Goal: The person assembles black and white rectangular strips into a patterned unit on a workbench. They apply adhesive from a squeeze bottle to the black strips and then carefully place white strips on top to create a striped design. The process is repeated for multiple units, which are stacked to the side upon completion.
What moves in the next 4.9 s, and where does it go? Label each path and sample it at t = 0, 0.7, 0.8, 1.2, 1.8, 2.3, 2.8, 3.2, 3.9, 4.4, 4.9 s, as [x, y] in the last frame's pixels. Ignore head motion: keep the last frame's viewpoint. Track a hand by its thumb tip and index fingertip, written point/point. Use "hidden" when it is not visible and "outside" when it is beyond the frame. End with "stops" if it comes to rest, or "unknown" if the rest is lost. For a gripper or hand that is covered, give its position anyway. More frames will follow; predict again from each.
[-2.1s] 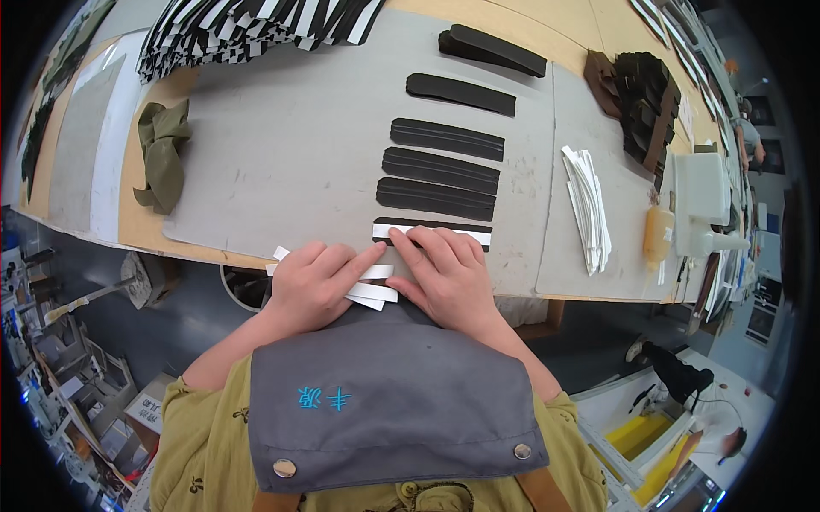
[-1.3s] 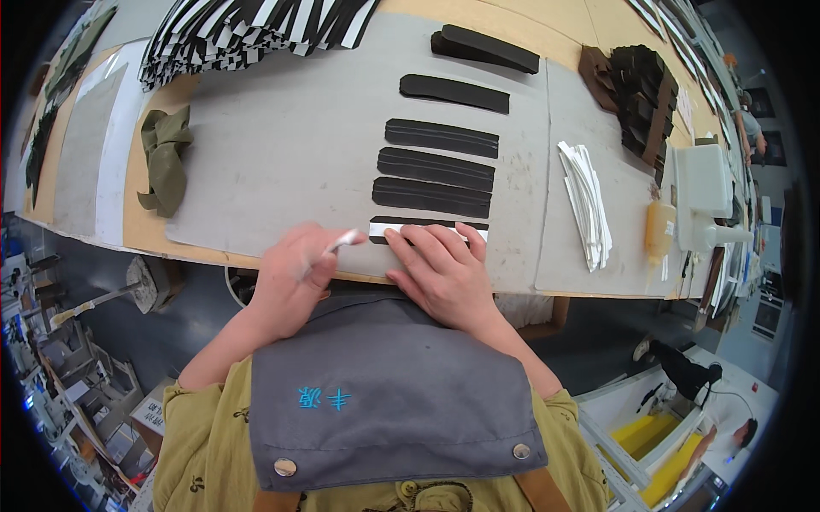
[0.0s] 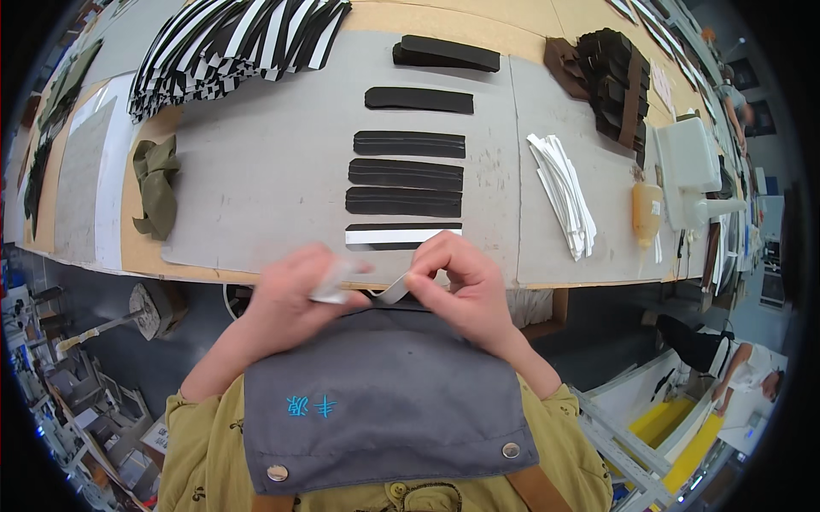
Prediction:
bunch of white strips: [333, 282] [345, 258] [347, 253] [350, 252] [348, 250] [353, 243] [353, 237] [351, 237] [391, 254] [421, 242] [420, 241]
white strip: [391, 293] [394, 250] [391, 227] [377, 209] [376, 206] [376, 206] [402, 207] [401, 208] [402, 206] [422, 208] [423, 207]
left hand: [355, 290]/[359, 275] [329, 264]/[355, 236] [319, 257]/[350, 227] [328, 252]/[351, 223] [326, 256]/[353, 219] [327, 256]/[352, 213] [330, 249]/[350, 213] [329, 249]/[349, 212] [356, 256]/[398, 223] [393, 247]/[436, 211] [393, 248]/[436, 210]
right hand: [406, 284]/[415, 280] [411, 253]/[411, 258] [406, 232]/[410, 231] [385, 205]/[398, 208] [387, 204]/[398, 207] [385, 204]/[398, 207] [439, 209]/[453, 215] [439, 208]/[455, 214] [470, 233]/[485, 229] [450, 250]/[455, 228] [452, 249]/[455, 228]

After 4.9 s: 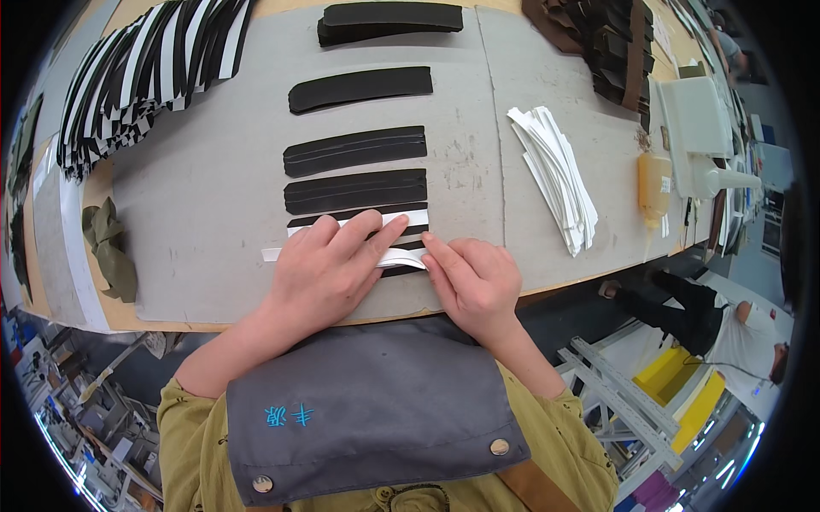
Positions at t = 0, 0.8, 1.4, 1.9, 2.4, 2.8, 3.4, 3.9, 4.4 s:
bunch of white strips: [388, 257] [313, 288] [315, 287] [314, 283] [306, 284] [302, 289] [288, 286] [321, 292] [324, 288]
white strip: [384, 220] [357, 225] stops
left hand: [360, 264]/[401, 221] [293, 296]/[308, 254] [303, 289]/[308, 249] [293, 292]/[309, 252] [293, 286]/[308, 249] [288, 287]/[304, 252] [289, 297]/[352, 313] [331, 306]/[361, 302] [331, 305]/[348, 306]
right hand: [426, 259]/[427, 238] [360, 278]/[348, 239] [343, 266]/[325, 231] [347, 264]/[329, 232] [326, 270]/[320, 229] [322, 277]/[316, 230] [371, 313]/[380, 299] [342, 286]/[336, 285] [352, 270]/[355, 272]

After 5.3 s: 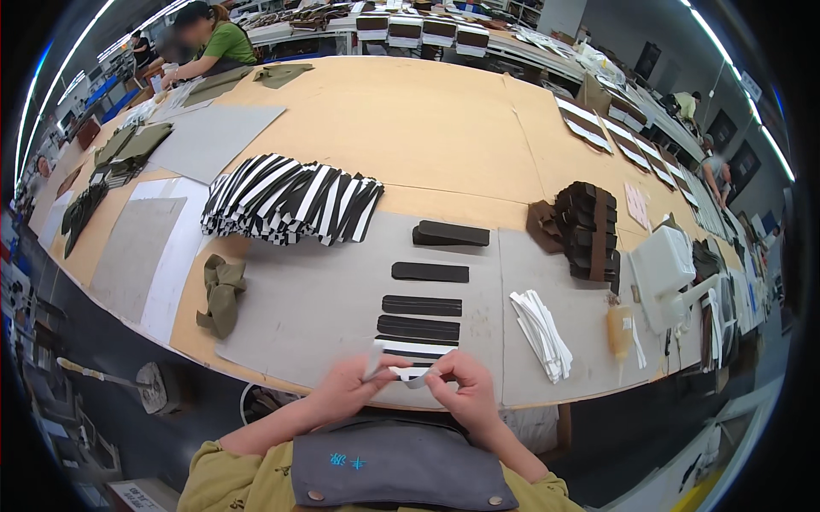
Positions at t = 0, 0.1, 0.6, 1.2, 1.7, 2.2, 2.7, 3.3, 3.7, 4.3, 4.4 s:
bunch of white strips: [374, 362] [399, 395] [373, 402] [379, 362] [379, 363] [380, 362] [381, 356] [378, 357] [377, 357] [421, 354] [421, 355]
white strip: [413, 376] [414, 392] [407, 408] [400, 335] [397, 331] [397, 332] [402, 333] [418, 334] [418, 335] [437, 333] [438, 334]
left hand: [392, 372]/[402, 372] [406, 398]/[417, 389] [390, 396]/[397, 383] [367, 354]/[382, 339] [367, 357]/[384, 340] [369, 356]/[384, 338] [362, 363]/[383, 332] [356, 363]/[380, 332] [356, 361]/[380, 331] [405, 353]/[431, 327] [406, 354]/[432, 327]
right hand: [424, 377]/[428, 379] [415, 381]/[417, 376] [416, 391]/[414, 398] [409, 332]/[417, 333] [407, 329]/[416, 329] [406, 329]/[416, 330] [408, 329]/[423, 330] [438, 332]/[451, 338] [441, 333]/[458, 334] [457, 362]/[459, 342] [455, 364]/[457, 344]

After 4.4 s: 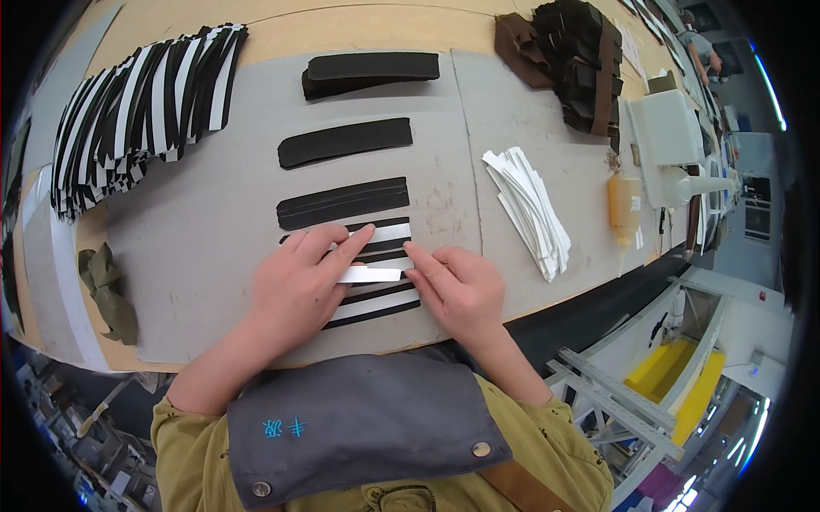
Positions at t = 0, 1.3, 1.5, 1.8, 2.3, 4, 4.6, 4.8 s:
bunch of white strips: [361, 275] [369, 280] [357, 309] [264, 292] [329, 303] [298, 271] [294, 263] [291, 264]
white strip: [379, 233] [361, 237] [346, 243] stops
white strip: hidden hidden hidden hidden [340, 273] [309, 215] [330, 211] [343, 207]
left hand: [340, 274]/[367, 231] [338, 270]/[375, 238] [332, 291]/[361, 261] [279, 294]/[310, 309] [346, 320]/[355, 330] [283, 269]/[294, 231] [280, 270]/[292, 223] [275, 270]/[290, 225]
right hand: [413, 271]/[410, 246] [404, 277]/[408, 235] [409, 272]/[410, 234] [399, 277]/[401, 242] [343, 270]/[332, 266] [318, 212]/[338, 212] [342, 209]/[364, 207] [375, 199]/[395, 199]

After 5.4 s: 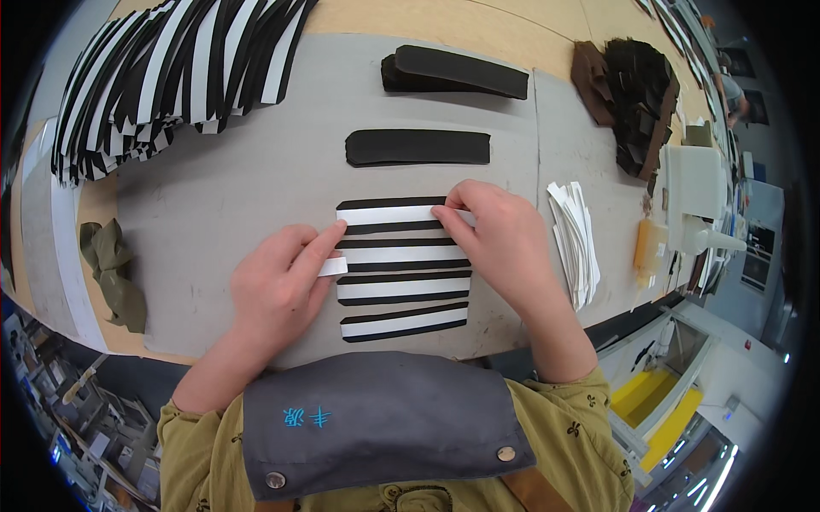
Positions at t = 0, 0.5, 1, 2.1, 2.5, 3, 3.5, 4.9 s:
bunch of white strips: [332, 266] [381, 271] [424, 248] [341, 272] [340, 270] [312, 325] [551, 271] [535, 301]
black strip with white stripe: [405, 321] [405, 321] [405, 321] [405, 321] [405, 321] [405, 321] [405, 321] [391, 289]
white strip: [404, 214] [407, 212] [416, 211] [422, 205] stops
left hand: [309, 263]/[340, 224] [349, 273]/[397, 229] [393, 257]/[439, 215] [324, 284]/[350, 236] [324, 280]/[349, 236] [331, 297]/[347, 261] [460, 268]/[461, 180] [376, 306]/[380, 281]
right hand: [440, 210]/[458, 209] [481, 251]/[496, 235] [443, 262]/[464, 216] [371, 275]/[378, 213] [366, 274]/[365, 215] [356, 295]/[356, 224] [543, 273]/[525, 253] [536, 281]/[523, 265]

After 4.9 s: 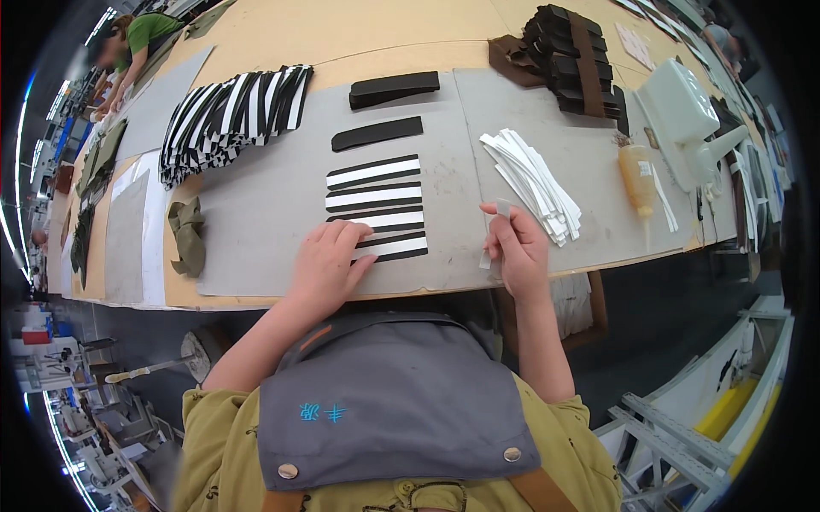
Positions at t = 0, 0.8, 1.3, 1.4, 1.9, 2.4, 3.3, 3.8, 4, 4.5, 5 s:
bunch of white strips: [496, 230] [497, 231] [498, 232] [503, 231] [506, 235] [511, 234] [499, 217] [517, 219] stops
black strip with white stripe: [382, 248] [385, 215] [384, 181] [383, 166] [358, 134] hidden hidden hidden hidden hidden hidden
black strip: [379, 221] [389, 195] [381, 181] [378, 165] [348, 135] hidden hidden hidden hidden hidden hidden
black strip: [374, 196] [374, 196] [380, 182] [376, 167] [343, 135] hidden hidden hidden hidden hidden hidden
black strip: [373, 172] [373, 172] [385, 188] [385, 174] [359, 140] hidden hidden hidden hidden hidden hidden
white strip: [379, 221] [389, 194] hidden hidden hidden hidden hidden hidden hidden hidden hidden
small stack of black strips: [377, 133] [377, 133] [377, 133] [377, 133] [377, 133] [377, 133] [386, 129] [391, 189] [388, 196] [382, 198] [376, 205]
left hand: [367, 258]/[366, 233] [362, 230]/[362, 210] [368, 201]/[367, 180] [370, 185]/[369, 164] [354, 156]/[351, 130] [230, 101]/[217, 83] [362, 145]/[366, 133] [364, 202]/[369, 187] [370, 217]/[369, 193] [363, 213]/[362, 203] [351, 224]/[360, 206]
right hand: [497, 217]/[481, 206] [495, 221]/[480, 210] [497, 221]/[484, 213] [501, 219]/[489, 211] [508, 215]/[496, 208] [513, 215]/[501, 208] [495, 224]/[490, 212] [451, 217]/[457, 183] [417, 219]/[410, 190] [418, 208]/[412, 189] [410, 215]/[406, 212]

